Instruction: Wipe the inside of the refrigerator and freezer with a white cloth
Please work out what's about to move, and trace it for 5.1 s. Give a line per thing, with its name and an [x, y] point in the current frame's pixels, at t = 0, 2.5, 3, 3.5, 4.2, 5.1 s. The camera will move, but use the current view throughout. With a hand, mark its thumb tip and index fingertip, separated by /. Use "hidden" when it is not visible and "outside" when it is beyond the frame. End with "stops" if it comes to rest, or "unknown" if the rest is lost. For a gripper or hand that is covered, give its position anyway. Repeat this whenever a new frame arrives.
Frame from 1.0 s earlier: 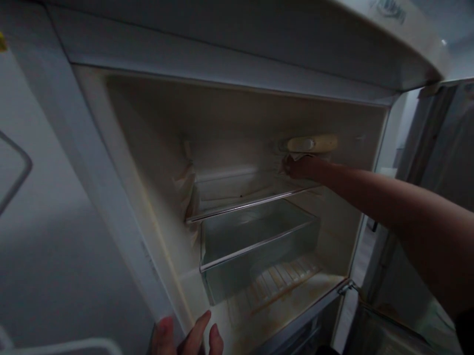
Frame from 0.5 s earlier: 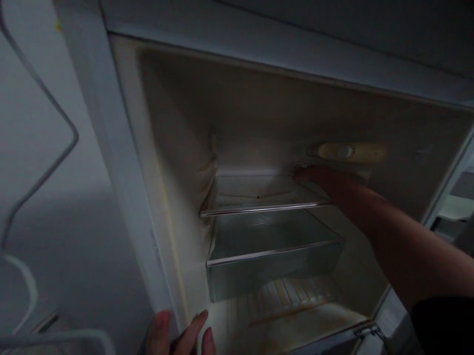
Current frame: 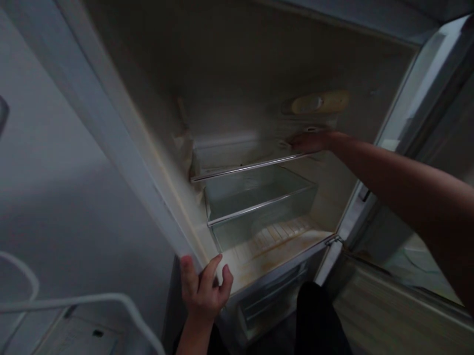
white cloth: [287, 144] hidden hidden [195, 154] [294, 143] [273, 277]

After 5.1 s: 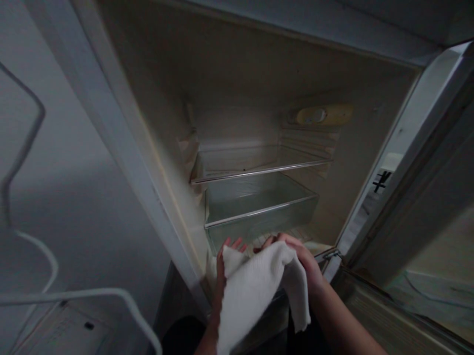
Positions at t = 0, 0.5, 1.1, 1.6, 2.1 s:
white cloth: [261, 284] [284, 326] [256, 295] [287, 337] [284, 344]
right hand: [282, 247]/[280, 257] [327, 229]/[319, 234] [333, 239]/[321, 251] [306, 269]/[311, 235] [306, 278]/[312, 235]

